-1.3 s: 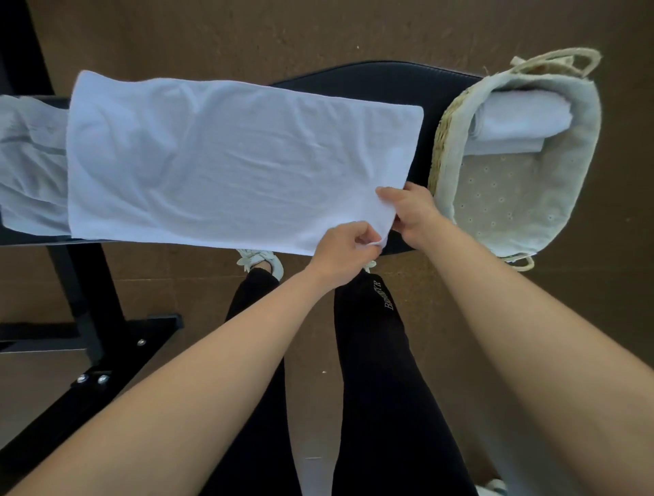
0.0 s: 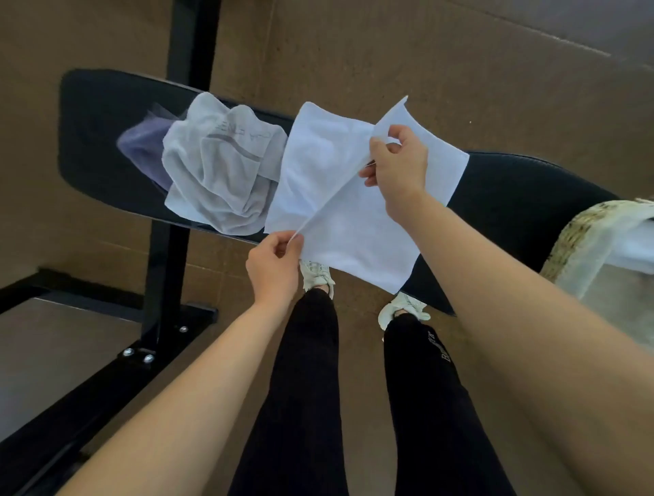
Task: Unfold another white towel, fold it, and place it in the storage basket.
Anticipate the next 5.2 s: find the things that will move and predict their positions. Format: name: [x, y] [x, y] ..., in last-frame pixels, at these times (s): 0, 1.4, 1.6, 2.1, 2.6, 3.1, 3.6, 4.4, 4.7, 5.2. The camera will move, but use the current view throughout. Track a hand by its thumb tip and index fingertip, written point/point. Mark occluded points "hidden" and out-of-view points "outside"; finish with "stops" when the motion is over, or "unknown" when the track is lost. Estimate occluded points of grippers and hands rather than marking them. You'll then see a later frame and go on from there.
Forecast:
white towel: [363, 199] [397, 205] [432, 225] [428, 234] [433, 239] [447, 229] [448, 216] [440, 204] [438, 210] [434, 230]
left hand: [297, 234]/[299, 236] [340, 233]/[331, 237] [372, 252]/[363, 258] [343, 286]/[353, 294] [353, 297]/[344, 284] [364, 278]/[364, 259] [377, 185]/[376, 186] [368, 223]/[351, 203] [367, 221]/[361, 232] [422, 250]/[426, 218]
right hand: [380, 143]/[387, 130] [457, 224]/[465, 228] [490, 246]/[498, 253] [477, 315]/[480, 310] [491, 318]/[501, 300] [508, 279]/[511, 267] [538, 199]/[533, 200] [491, 225]/[521, 211] [487, 239]/[500, 236] [475, 269]/[497, 245]

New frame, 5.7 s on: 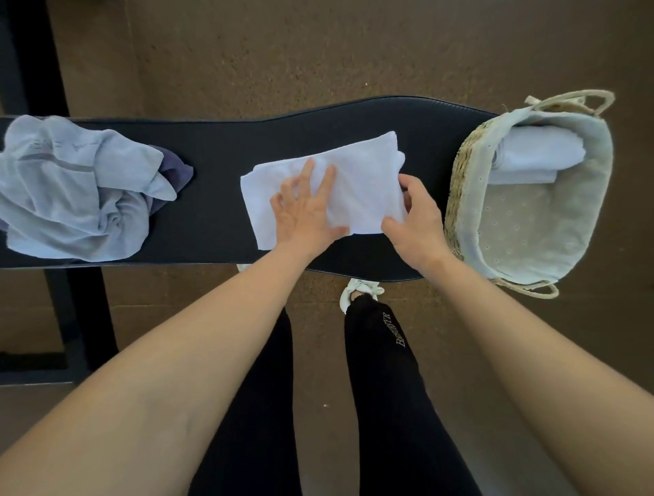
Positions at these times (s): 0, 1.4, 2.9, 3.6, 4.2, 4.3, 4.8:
white towel: [327, 191] [289, 196] [269, 204] [295, 232] [524, 221] [545, 219] [545, 204]
left hand: [346, 228]/[329, 169] [295, 227]/[294, 187] [267, 197]/[262, 170] [279, 232]/[271, 210] [485, 221]/[467, 193] [511, 221]/[488, 193] [504, 197]/[512, 170]
right hand: [382, 218]/[391, 181] [313, 232]/[321, 181] [290, 258]/[274, 200] [310, 256]/[328, 235] [543, 230]/[555, 207] [566, 227]/[574, 202] [553, 205]/[547, 196]

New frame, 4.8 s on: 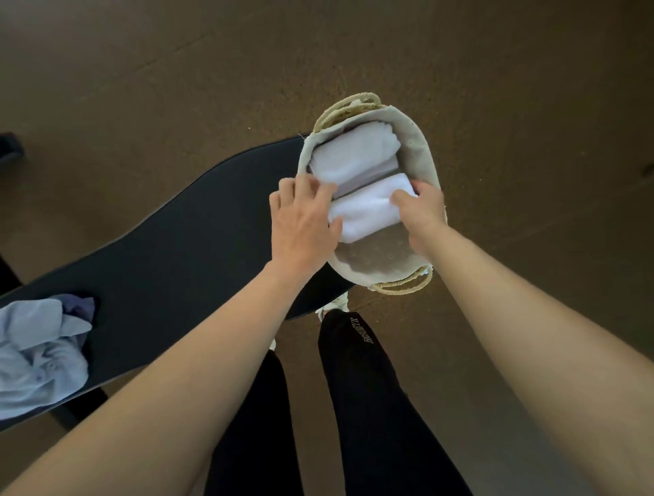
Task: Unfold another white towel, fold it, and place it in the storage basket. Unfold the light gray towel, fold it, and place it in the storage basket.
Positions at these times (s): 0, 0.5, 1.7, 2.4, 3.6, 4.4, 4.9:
white towel: [370, 208] [373, 206] [369, 199] [382, 195] stops
light gray towel: [41, 355] [41, 355] [41, 355] [41, 355] [58, 332] [59, 329] [39, 325]
left hand: [333, 216]/[328, 190] [346, 232]/[346, 190] [360, 212]/[353, 166] [258, 270]/[267, 260] outside [3, 361]/outside [46, 350]/[52, 341]
right hand: [397, 194]/[391, 186] [390, 199]/[405, 164] [378, 200]/[374, 156] [314, 240]/[313, 231] [7, 333]/[2, 296] [63, 304]/[62, 307] [44, 355]/[6, 350]

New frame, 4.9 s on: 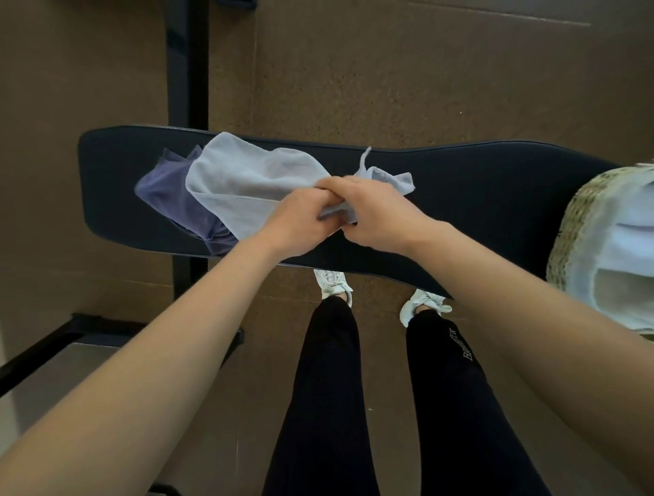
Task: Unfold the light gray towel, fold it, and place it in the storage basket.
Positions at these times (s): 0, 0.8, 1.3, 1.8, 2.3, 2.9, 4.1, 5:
light gray towel: [276, 184] [442, 132] [502, 93] [402, 217] [402, 219] [398, 219] [387, 220] [395, 210]
left hand: [347, 218]/[350, 213] [345, 139]/[341, 137] [410, 131]/[396, 129] [350, 303]/[350, 303] [293, 216]/[288, 207] [253, 252]/[250, 250] [355, 206]/[350, 177] [382, 217]/[373, 171]
right hand: [349, 222]/[321, 198] [599, 93]/[582, 119] outside [475, 324]/[476, 309] [433, 234]/[434, 205] [392, 242]/[390, 189] [480, 226]/[492, 200] [546, 158]/[564, 151]

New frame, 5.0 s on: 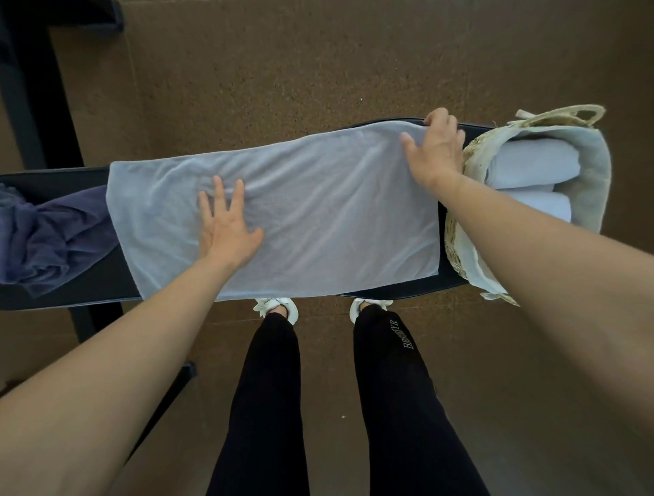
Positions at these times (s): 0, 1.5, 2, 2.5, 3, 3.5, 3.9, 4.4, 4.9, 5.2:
light gray towel: [286, 215] [289, 228] [237, 244] [211, 247] [209, 235] [222, 229] [263, 235] [250, 234] [241, 235] [266, 217]
left hand: [257, 228]/[236, 181] [407, 278]/[404, 299] [248, 306]/[253, 303] [179, 317]/[186, 321] [164, 310]/[175, 314] [159, 256]/[145, 249] [208, 266]/[205, 275] [191, 253]/[175, 256] [168, 204]/[155, 208] [190, 168]/[184, 172]
right hand: [408, 134]/[428, 123] [442, 153]/[444, 157] [260, 172]/[269, 177] [161, 192]/[161, 198] [120, 228]/[119, 215] [265, 238]/[259, 197] [329, 239]/[332, 195] [318, 228]/[338, 215] [299, 172]/[309, 172] [339, 136]/[345, 147]

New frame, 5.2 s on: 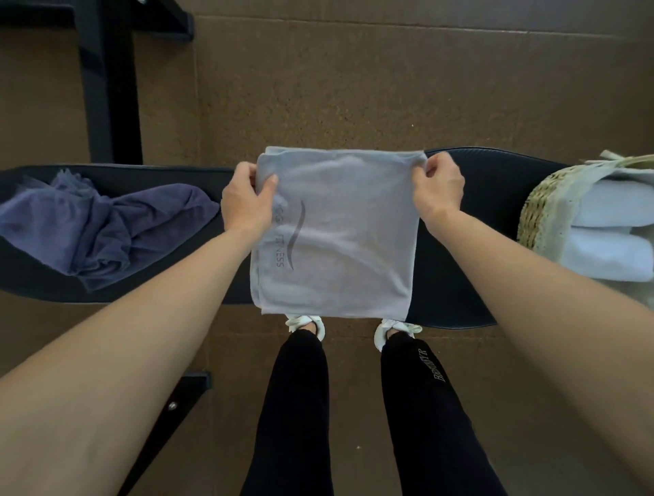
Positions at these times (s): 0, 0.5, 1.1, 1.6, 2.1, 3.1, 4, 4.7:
light gray towel: [337, 232] [346, 220] [346, 222] [346, 222] [371, 261] [375, 225] [373, 220] [356, 230]
left hand: [271, 176]/[262, 180] [278, 273]/[261, 271] [258, 283]/[258, 297] [278, 285]/[274, 297] [291, 335]/[298, 327] [301, 191]/[302, 203] [368, 253]/[366, 193] [323, 241]/[314, 219]
right hand: [422, 158]/[424, 170] [412, 255]/[423, 254] [404, 284]/[412, 293] [409, 294]/[414, 303] [456, 326]/[457, 305] [460, 189]/[458, 197] [437, 231]/[446, 226] [398, 238]/[402, 198]

